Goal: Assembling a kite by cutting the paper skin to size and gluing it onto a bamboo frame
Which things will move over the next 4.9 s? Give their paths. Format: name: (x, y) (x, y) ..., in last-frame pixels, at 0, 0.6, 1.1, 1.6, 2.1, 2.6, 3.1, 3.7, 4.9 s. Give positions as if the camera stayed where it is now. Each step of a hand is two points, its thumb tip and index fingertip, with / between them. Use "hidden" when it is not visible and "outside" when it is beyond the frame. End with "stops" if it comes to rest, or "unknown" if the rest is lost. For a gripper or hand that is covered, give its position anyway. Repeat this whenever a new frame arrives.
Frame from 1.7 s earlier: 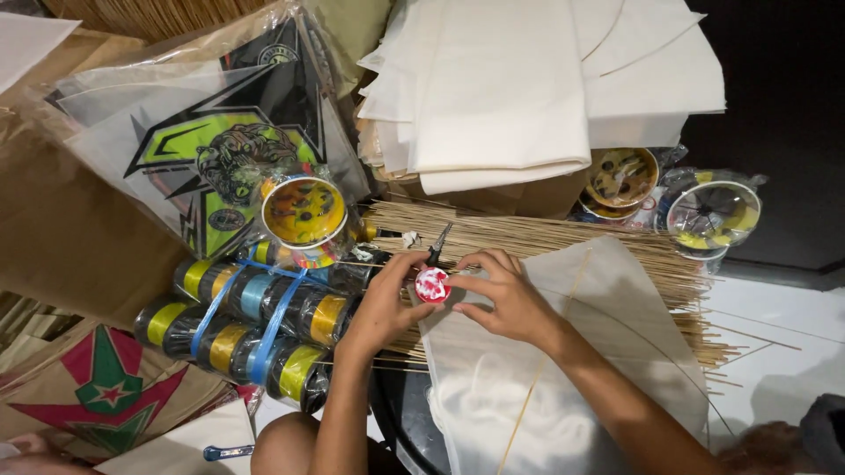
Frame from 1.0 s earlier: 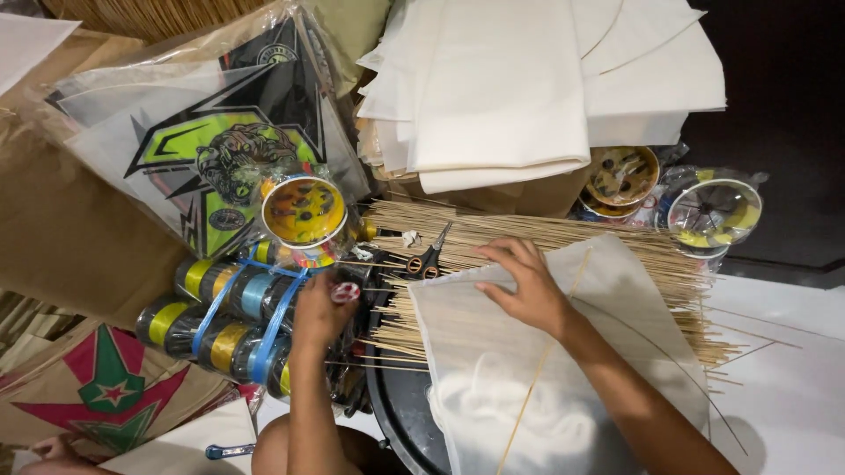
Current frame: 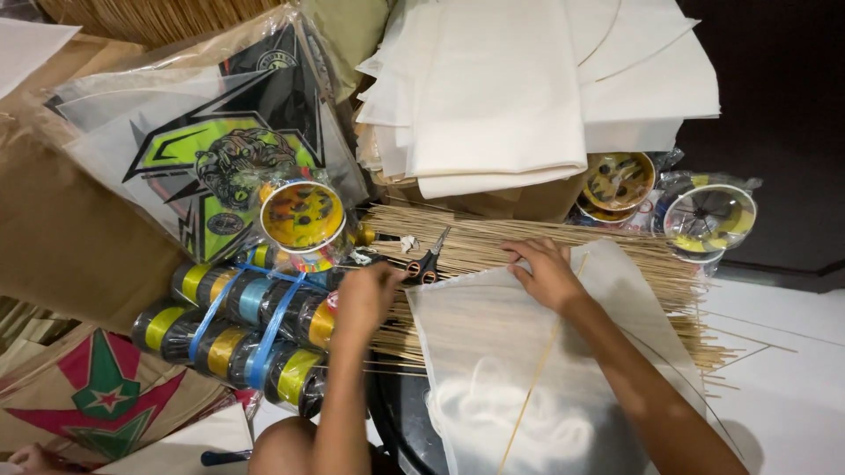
left hand: (399, 278)/(399, 277) (460, 263)/(462, 264) (470, 271)/(476, 261) (477, 276)/(485, 267) (477, 270)/(488, 263) (478, 285)/(483, 268) (475, 285)/(484, 265) stops
right hand: (513, 268)/(500, 247) (516, 271)/(503, 249) (518, 270)/(504, 248) (517, 267)/(504, 252) (515, 272)/(503, 256) (510, 272)/(499, 250) (507, 288)/(491, 274) (511, 285)/(496, 270) (495, 296)/(485, 260)

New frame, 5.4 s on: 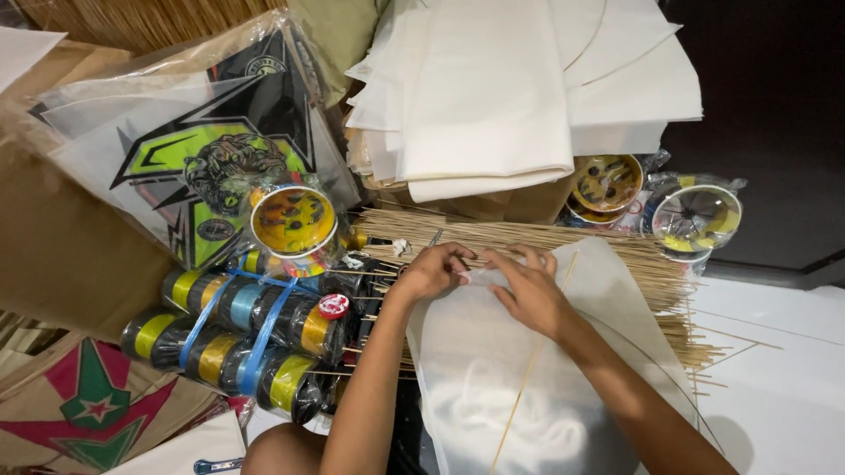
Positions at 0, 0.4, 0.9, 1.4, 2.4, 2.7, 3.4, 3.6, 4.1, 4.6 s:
right hand: (496, 288)/(485, 251) (496, 270)/(485, 244) (493, 269)/(482, 241) (501, 289)/(488, 272) (511, 286)/(503, 269) (501, 294)/(495, 272) (575, 236)/(504, 248) (504, 250)/(499, 278) (499, 283)/(490, 267) (497, 288)/(489, 275)

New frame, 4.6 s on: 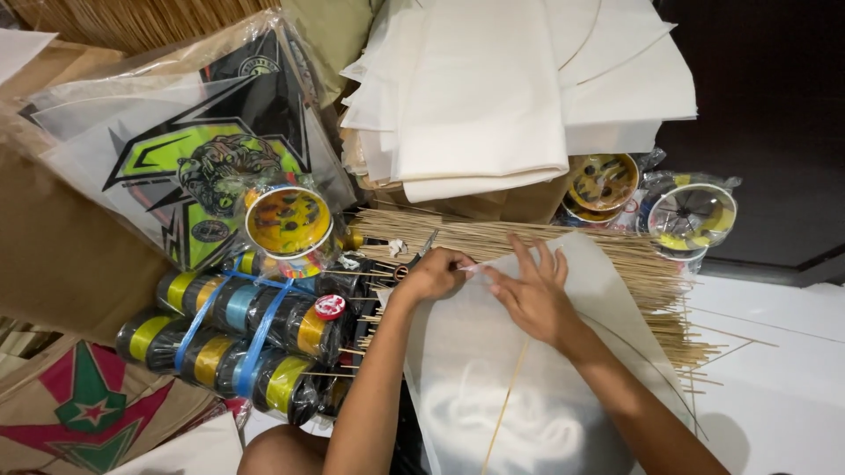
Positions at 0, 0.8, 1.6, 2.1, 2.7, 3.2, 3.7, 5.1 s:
small red cap of white glue: (330, 306) (330, 306) (330, 306) (331, 304) (331, 302) (395, 306) (406, 308) (336, 304)
left hand: (468, 278)/(473, 272) (468, 279)/(474, 270) (451, 286)/(452, 273) (383, 293)/(376, 277) (340, 321)/(318, 290) (398, 330)/(386, 274) (407, 332)/(399, 279) (350, 321)/(318, 292)
right hand: (493, 287)/(485, 273) (495, 266)/(484, 243) (501, 262)/(480, 257) (504, 269)/(490, 271) (494, 275)/(481, 267) (447, 321)/(427, 305) (445, 329)/(425, 311) (511, 278)/(501, 249)

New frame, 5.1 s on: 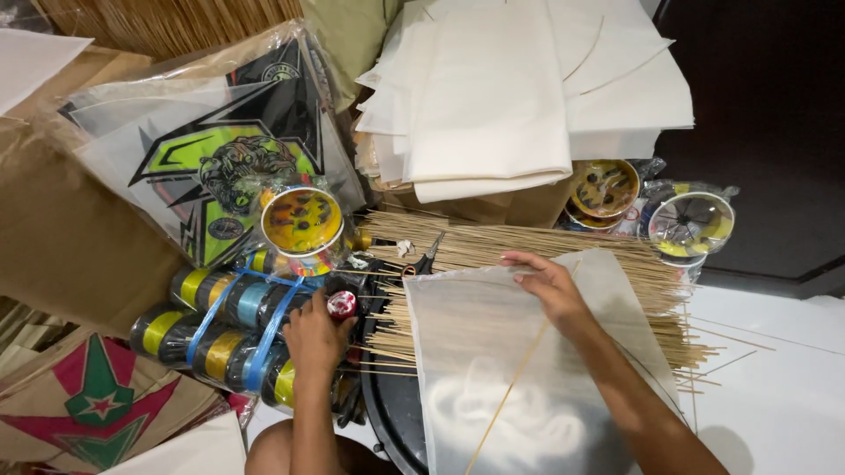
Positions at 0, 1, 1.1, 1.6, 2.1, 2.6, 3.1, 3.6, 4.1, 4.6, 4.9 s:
left hand: (355, 322)/(324, 293) (498, 270)/(503, 267) (499, 270)/(503, 267) (512, 277)/(512, 268) (518, 273)/(520, 269) (517, 270)/(520, 271) stops
right hand: (514, 281)/(504, 253) (539, 264)/(525, 247) (538, 264)/(526, 246) (541, 266)/(524, 245) (539, 266)/(523, 241) (540, 279)/(529, 264) (545, 282)/(538, 266) (549, 279)/(548, 257) (536, 290)/(533, 263) stops

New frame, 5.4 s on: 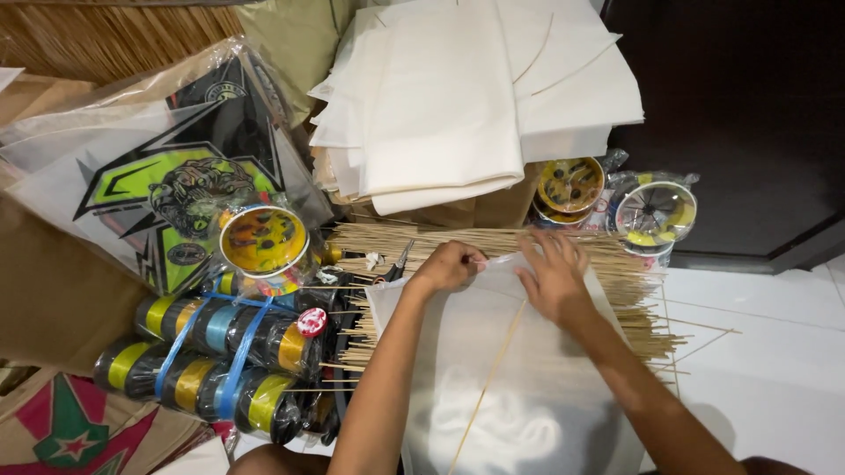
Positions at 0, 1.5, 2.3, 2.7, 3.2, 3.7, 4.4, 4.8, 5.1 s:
left hand: (481, 270)/(485, 267) (488, 286)/(489, 281) (485, 279)/(489, 275) (483, 279)/(487, 273) stops
right hand: (517, 271)/(518, 239) (506, 301)/(496, 281) (496, 300)/(495, 274) (503, 294)/(506, 265) (501, 293)/(504, 261) (496, 297)/(493, 267) (493, 301)/(492, 268) (499, 291)/(505, 261) (502, 291)/(501, 261)

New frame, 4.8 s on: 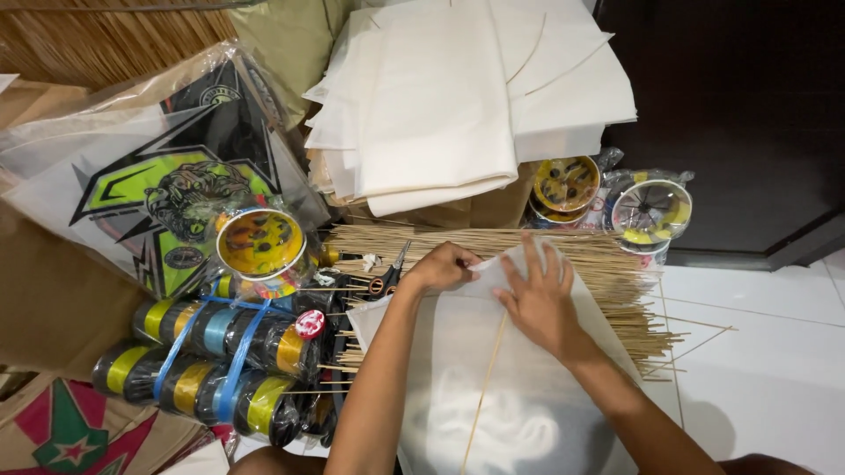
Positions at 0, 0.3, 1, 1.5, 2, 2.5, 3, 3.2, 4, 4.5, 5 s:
small red cap of white glue: (310, 323) (310, 323) (310, 323) (310, 323) (310, 323) (310, 323) (308, 329) (307, 327) (380, 298) (337, 301) (315, 326)
left hand: (475, 281)/(479, 271) (475, 280)/(481, 267) (471, 288)/(476, 271) (461, 289)/(466, 275) (446, 289)/(452, 279) (388, 263)/(391, 265) (331, 344)/(300, 307) (320, 341)/(296, 313) (385, 324)/(367, 268) (348, 322)/(321, 284) (330, 346)/(295, 305)
right hand: (495, 290)/(501, 260) (499, 290)/(497, 260) (502, 268)/(498, 265) (513, 265)/(510, 264) (519, 261)/(517, 262) (506, 260)/(490, 249) (450, 277)/(438, 269) (450, 282)/(440, 273) (414, 327)/(396, 301) (437, 310)/(421, 279) (494, 270)/(483, 245)

